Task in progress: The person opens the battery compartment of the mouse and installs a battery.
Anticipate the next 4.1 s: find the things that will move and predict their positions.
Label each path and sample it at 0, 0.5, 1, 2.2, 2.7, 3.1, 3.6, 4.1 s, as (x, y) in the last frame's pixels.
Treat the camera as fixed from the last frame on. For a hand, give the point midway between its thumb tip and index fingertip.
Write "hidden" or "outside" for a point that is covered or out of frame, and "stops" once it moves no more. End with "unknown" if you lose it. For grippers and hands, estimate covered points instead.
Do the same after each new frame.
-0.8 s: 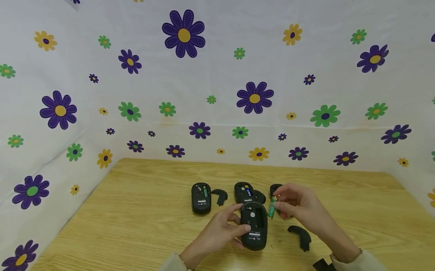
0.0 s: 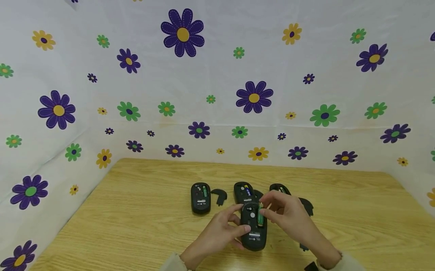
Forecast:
black wireless mouse: (254, 226) (253, 225) (254, 226) (254, 231) (256, 231) (254, 234) (254, 235) (255, 239)
green AA battery: (260, 215) (259, 217) (260, 219) (261, 223) (261, 224) (260, 227) (258, 226) (260, 230)
left hand: (248, 212) (249, 212) (250, 212) (250, 217) (251, 218) (250, 220) (249, 223) (252, 229)
right hand: (259, 204) (256, 204) (254, 204) (256, 209) (257, 208) (255, 213) (256, 220) (258, 224)

